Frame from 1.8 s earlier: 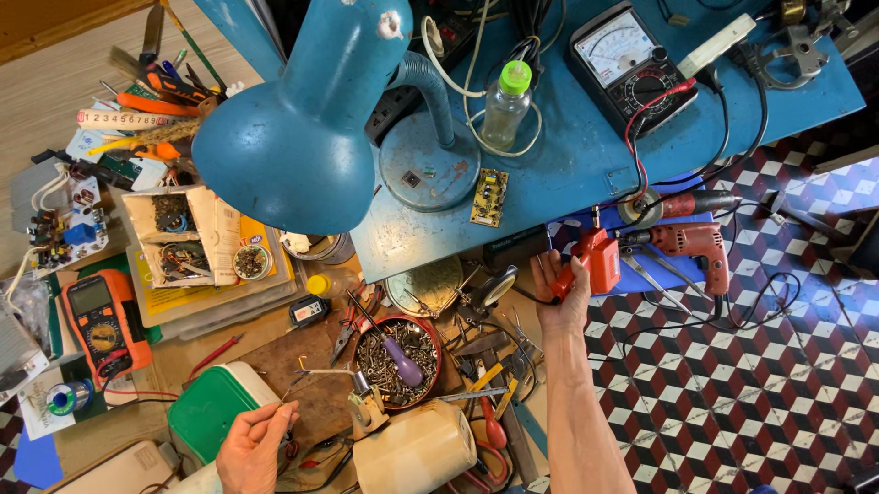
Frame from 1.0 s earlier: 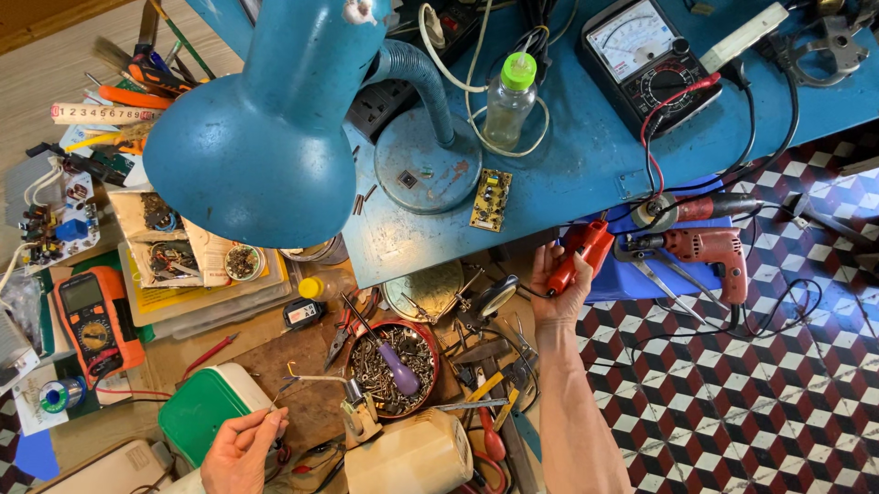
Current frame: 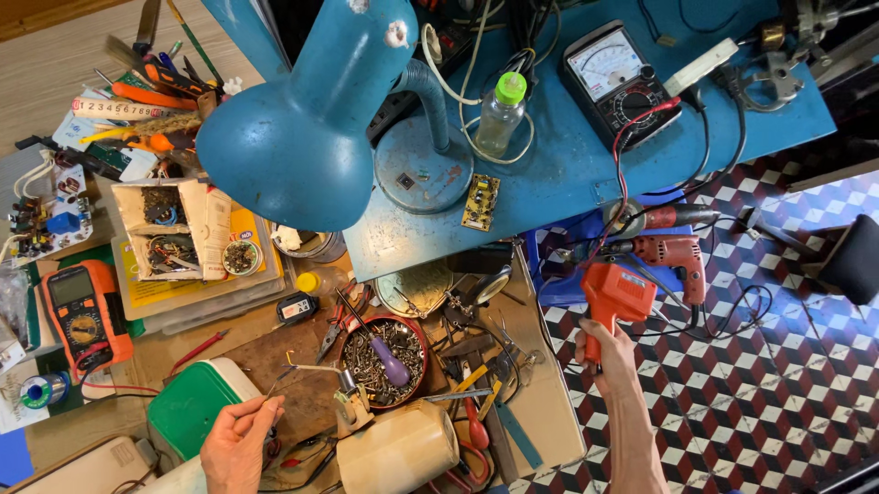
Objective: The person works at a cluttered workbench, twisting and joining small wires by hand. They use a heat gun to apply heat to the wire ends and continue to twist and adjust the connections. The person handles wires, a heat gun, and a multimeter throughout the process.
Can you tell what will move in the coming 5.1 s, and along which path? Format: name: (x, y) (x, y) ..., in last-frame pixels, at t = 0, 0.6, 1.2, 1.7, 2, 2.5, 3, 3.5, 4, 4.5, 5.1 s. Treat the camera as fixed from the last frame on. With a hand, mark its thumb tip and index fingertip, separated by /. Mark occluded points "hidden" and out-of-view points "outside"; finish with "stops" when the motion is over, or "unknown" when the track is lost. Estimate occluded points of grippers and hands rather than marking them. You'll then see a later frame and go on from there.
orange soldering gun: (615, 294) (591, 397) (307, 428) (257, 276) (267, 261) (271, 264) (271, 264) (277, 268) (298, 252) (268, 320) (330, 431)
thin sleeved fan wires: (276, 383) (268, 373) (254, 382) (276, 389) (272, 391) (274, 389) (269, 390) (270, 395) (269, 387) stops
left hand: (269, 403)/(266, 400) (261, 393)/(261, 390) (249, 401)/(250, 395) (269, 403)/(269, 402) (264, 404)/(266, 403) (265, 404)/(268, 402) (261, 406)/(265, 404) (262, 411)/(266, 408) (264, 406)/(270, 401) (273, 395)/(274, 390) (268, 398)/(271, 392)
right hand: (585, 321)/(587, 326) (543, 401)/(547, 400) (266, 456)/(281, 441) (235, 312)/(250, 313) (247, 294)/(259, 294) (251, 298)/(263, 302) (252, 299)/(265, 305) (255, 297)/(268, 299) (280, 283)/(292, 278) (249, 357)/(263, 352) (297, 460)/(312, 448)

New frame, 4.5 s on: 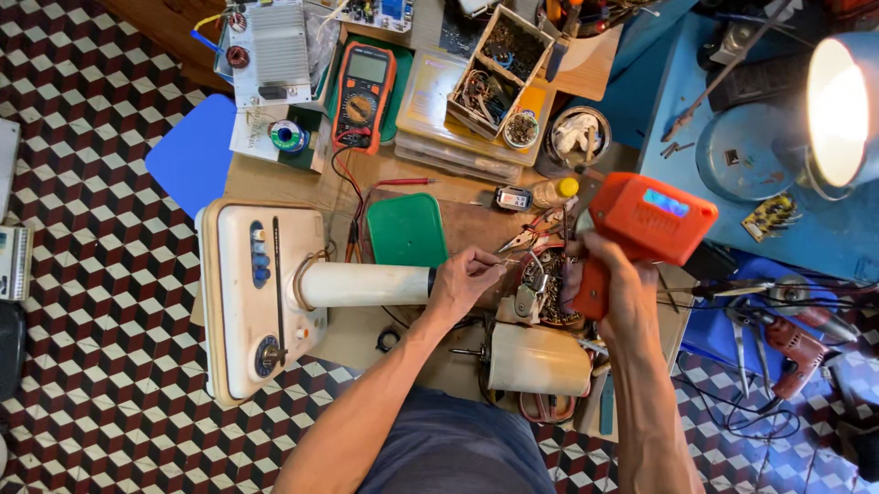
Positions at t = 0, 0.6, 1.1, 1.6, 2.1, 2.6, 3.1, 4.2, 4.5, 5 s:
orange soldering gun: (646, 222) (594, 340) (588, 329) stops
right hand: (594, 240)/(587, 240) (545, 343)/(547, 339) (540, 332)/(542, 330) stops

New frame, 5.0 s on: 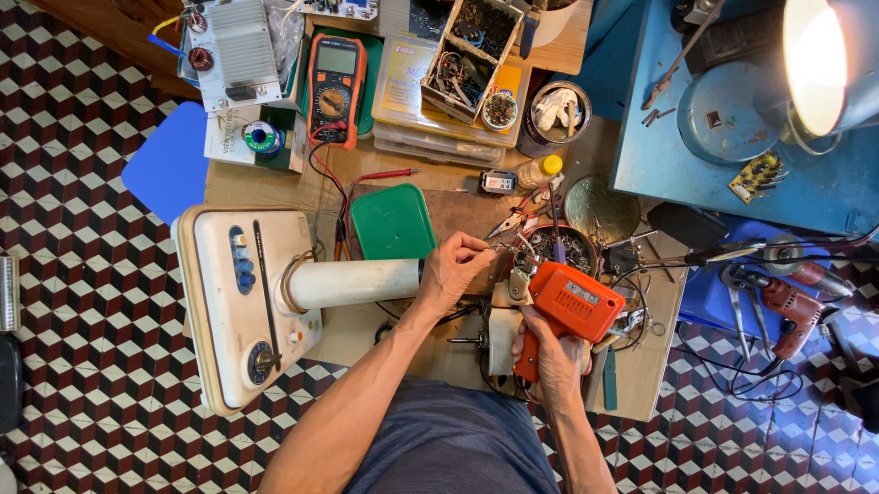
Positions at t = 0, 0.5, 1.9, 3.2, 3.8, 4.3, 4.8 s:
orange soldering gun: (575, 303) (573, 304) (595, 320) (585, 355) (653, 361) (767, 313) (744, 280)
blue spool of solder wire: (262, 139) (262, 139) (262, 139) (220, 144) (430, 198) (575, 239) (578, 232)
left hand: (490, 254)/(481, 250) (490, 253)/(482, 250) (495, 254)/(484, 238) (185, 147)/(209, 155) (416, 125)/(429, 129) (596, 183)/(599, 168) (588, 181)/(592, 169)
right hand: (529, 312)/(529, 310) (528, 313)/(528, 312) (545, 322)/(552, 311) (531, 348)/(527, 336) (593, 347)/(584, 338) (706, 298)/(695, 292) (692, 268)/(689, 267)

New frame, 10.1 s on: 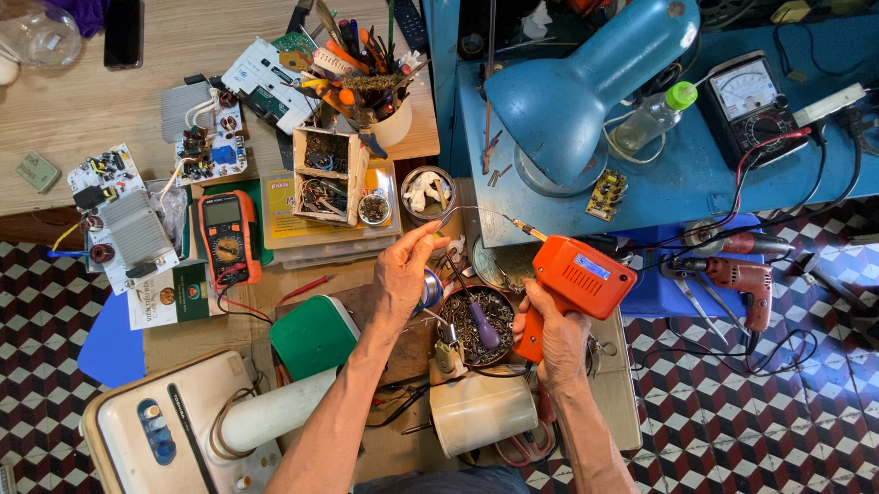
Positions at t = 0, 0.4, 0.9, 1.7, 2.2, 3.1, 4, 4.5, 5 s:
orange soldering gun: (581, 280) (582, 279) (593, 295) (479, 376) (475, 381) (471, 364) stops
blue spool of solder wire: (429, 288) (432, 287) (347, 320) (289, 348) stops
left hand: (429, 239)/(437, 224) (433, 239)/(442, 224) (335, 274)/(341, 261) (390, 334)/(384, 318) (398, 330)/(404, 329) stops
right hand: (528, 286)/(531, 295) (531, 285)/(533, 292) (539, 305)/(539, 295) (434, 394)/(441, 381) (433, 398)/(438, 388) (430, 384)/(433, 385) stops

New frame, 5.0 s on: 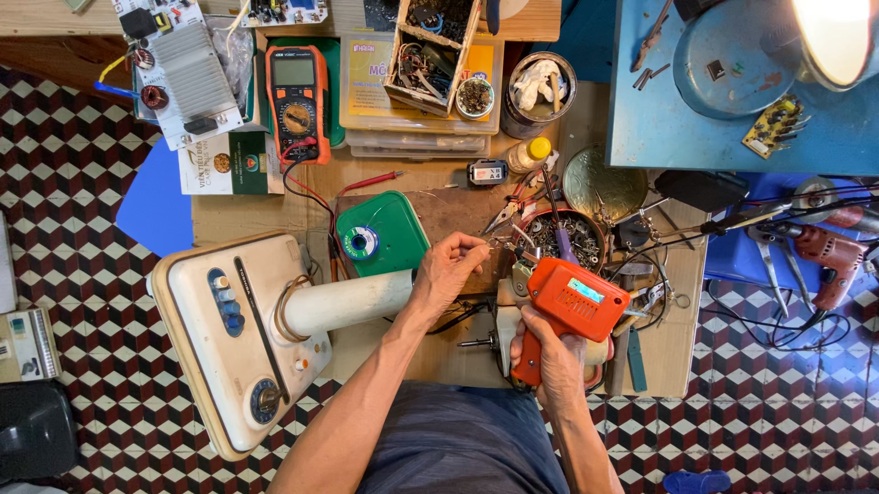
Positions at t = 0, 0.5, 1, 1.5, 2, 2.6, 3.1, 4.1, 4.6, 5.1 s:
orange soldering gun: (575, 302) (576, 303) (576, 299) (578, 299) (576, 302) (653, 297) (666, 136) stops
right hand: (527, 311)/(526, 310) (529, 312)/(528, 312) (529, 311)/(529, 308) (530, 310)/(530, 309) (526, 311)/(525, 309) (602, 304)/(588, 299) (631, 160)/(610, 174) (496, 256)/(491, 254) (495, 256)/(498, 243) (496, 256)/(507, 237)

